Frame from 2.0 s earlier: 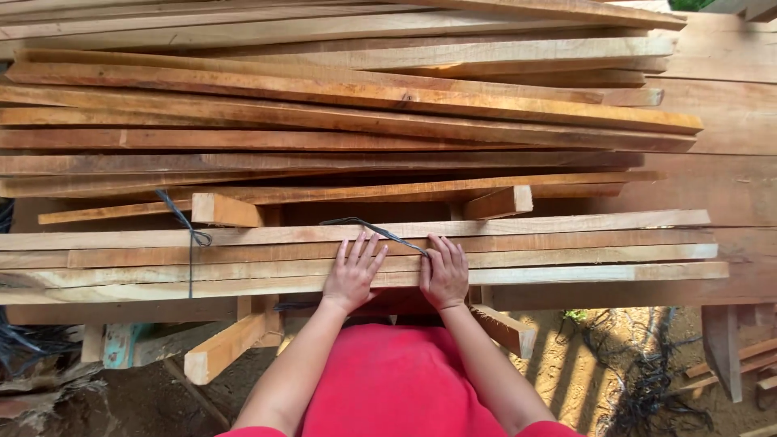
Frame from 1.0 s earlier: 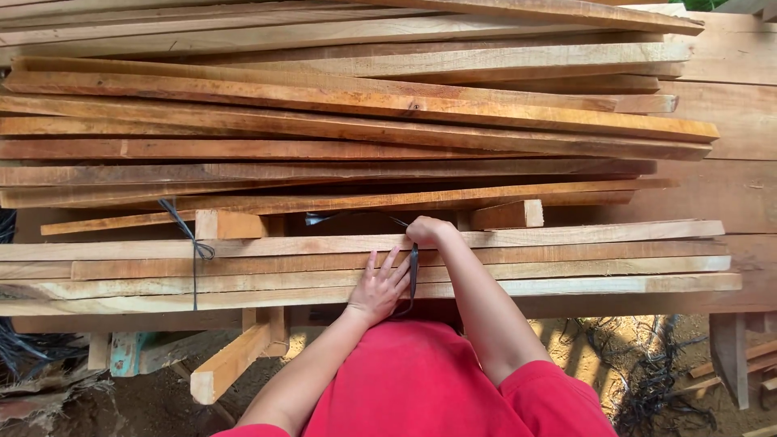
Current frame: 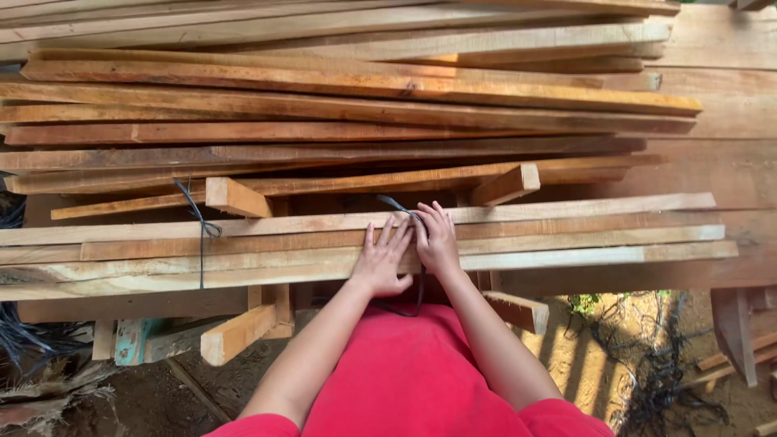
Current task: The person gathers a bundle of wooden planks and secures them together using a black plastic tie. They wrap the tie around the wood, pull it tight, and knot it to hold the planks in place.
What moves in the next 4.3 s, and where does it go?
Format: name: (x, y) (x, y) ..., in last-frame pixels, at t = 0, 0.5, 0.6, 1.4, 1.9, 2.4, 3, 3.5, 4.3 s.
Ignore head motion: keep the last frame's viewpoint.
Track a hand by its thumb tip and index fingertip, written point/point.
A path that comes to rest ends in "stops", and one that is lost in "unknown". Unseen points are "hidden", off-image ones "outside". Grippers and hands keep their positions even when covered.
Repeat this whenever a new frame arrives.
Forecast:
black plastic tie: (418, 223) (398, 250) (403, 251) (393, 321) (401, 320) (430, 313) (394, 313) (429, 261) (427, 238)
left hand: (407, 278)/(409, 229) (393, 232)/(402, 239) (409, 248)/(401, 267) (388, 248)/(393, 243) (418, 217)/(394, 223) (437, 217)/(421, 230) (428, 216)/(431, 214) (424, 233)/(428, 226) (428, 235)/(431, 224)
right hand: (417, 222)/(413, 214) (415, 255)/(416, 239) (411, 248)/(409, 233) (405, 295)/(403, 290) (457, 263)/(439, 254) (439, 270)/(424, 265) (431, 285)/(428, 300) (435, 245)/(429, 265) (436, 184)/(420, 197)

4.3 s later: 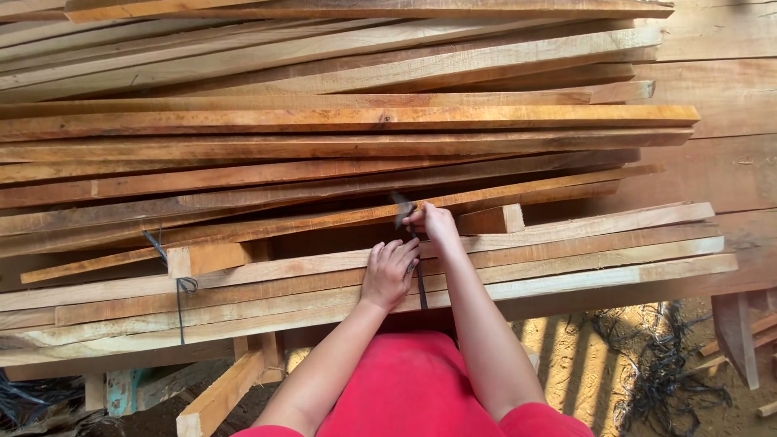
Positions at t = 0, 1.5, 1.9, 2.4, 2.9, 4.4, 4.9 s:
black plastic tie: (418, 261) (411, 226) (417, 229) (415, 227) (414, 228) (403, 229) (409, 231)
left hand: (418, 261)/(421, 248) (416, 219)/(419, 225) (417, 213)/(420, 218) (412, 214)/(415, 224) (405, 227)/(407, 226) (404, 217)/(401, 223) (408, 209)/(407, 219)
right hand: (424, 203)/(409, 216) (414, 231)/(412, 228) (416, 224)/(415, 230) (422, 219)/(419, 230) (408, 226)/(417, 226) (406, 237)/(407, 228) (411, 235)/(406, 241)

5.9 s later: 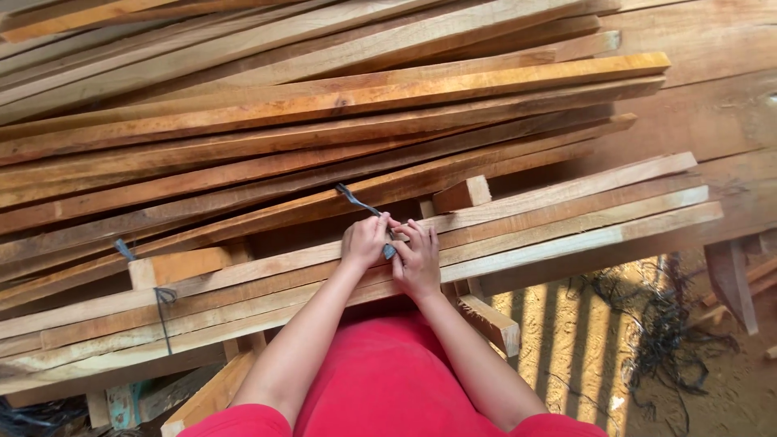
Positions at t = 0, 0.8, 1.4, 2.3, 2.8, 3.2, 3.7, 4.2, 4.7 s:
left hand: (386, 215)/(391, 233) (383, 203)/(392, 223) (392, 200)/(388, 224) (398, 205)/(401, 213) (392, 212)/(398, 218) (395, 205)/(403, 220) (392, 230)/(391, 238) (391, 229)/(390, 228) (389, 228)/(392, 231)

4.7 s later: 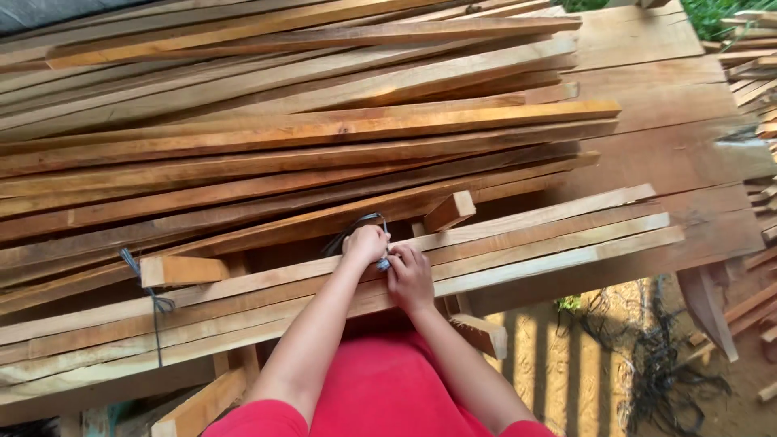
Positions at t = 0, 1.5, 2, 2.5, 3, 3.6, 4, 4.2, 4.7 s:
black plastic tie: (385, 246) (393, 248) (394, 249) (389, 231) (393, 246) (399, 236) (394, 233) (391, 229) (382, 224)
left hand: (384, 238)/(387, 241) (392, 229)/(395, 237) (392, 228)/(394, 234) (382, 234)/(391, 235) (392, 232)/(392, 236) (394, 226)/(395, 232) (394, 227)/(396, 233) (387, 222)/(392, 227) (376, 221)/(380, 223)
right hand: (391, 265)/(385, 259) (399, 263)/(390, 258) (398, 263)/(394, 260) (392, 222)/(385, 229) (397, 250)/(393, 248) (401, 236)/(389, 241) (394, 234)/(387, 243) (394, 222)/(382, 224) (377, 220)/(377, 227)

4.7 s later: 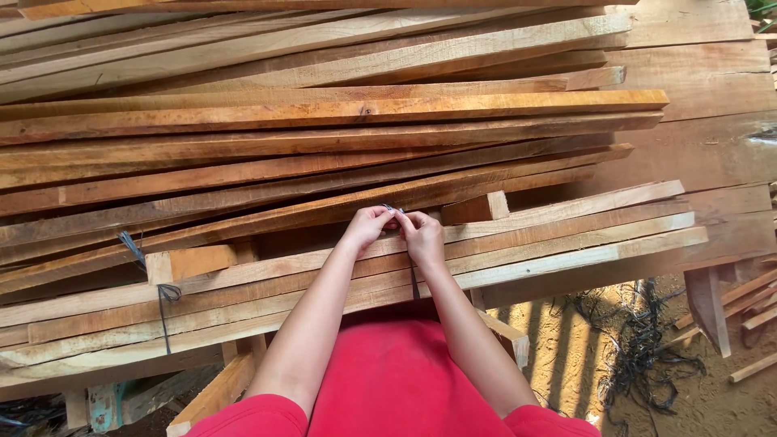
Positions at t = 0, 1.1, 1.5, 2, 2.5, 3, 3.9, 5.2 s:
left hand: (394, 213)/(398, 215) (389, 227)/(404, 216) (389, 227)/(393, 225) (399, 228)/(400, 223) (397, 229)/(400, 227) (403, 227)/(405, 224) (407, 212)/(405, 224) (399, 215)/(393, 212)
right hand: (398, 216)/(397, 222) (403, 224)/(395, 228) (400, 224)/(397, 229) (399, 225)/(406, 223) (406, 229)/(405, 226) (396, 237)/(408, 239) (409, 227)/(415, 231) (406, 225)/(409, 224)

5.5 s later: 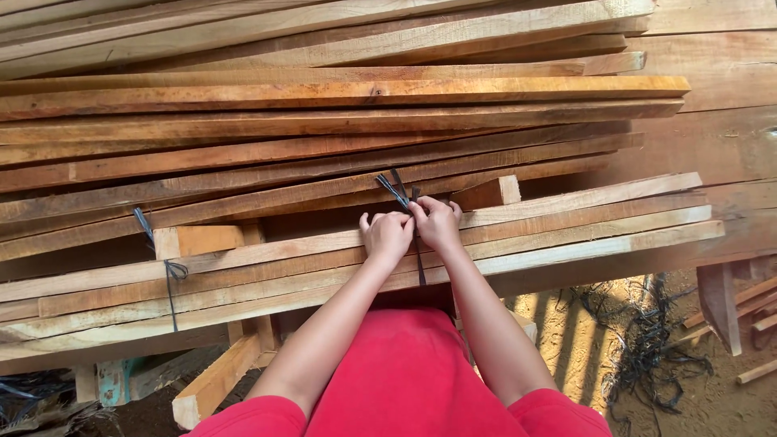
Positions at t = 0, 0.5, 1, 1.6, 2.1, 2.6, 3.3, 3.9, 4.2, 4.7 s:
bundle of wooden planks: (351, 265) (351, 265) (351, 265) (351, 265) (351, 265) (351, 265) (329, 264) (341, 269) (338, 281) (341, 276)
left hand: (412, 220)/(413, 222) (414, 223)/(413, 221) (412, 218)/(414, 226) (364, 241)/(345, 213) (348, 254)/(324, 225) (350, 255)/(327, 228) (266, 271)/(305, 277) (272, 300)/(313, 288) (340, 310)/(335, 299) (350, 294)/(332, 254)
right hand: (411, 204)/(411, 206) (414, 198)/(411, 203) (416, 193)/(412, 203) (413, 190)/(423, 181) (394, 211)/(402, 199) (349, 250)/(375, 229) (351, 250)/(369, 226) (363, 298)/(372, 249) (358, 303)/(373, 254) (338, 270)/(372, 257)

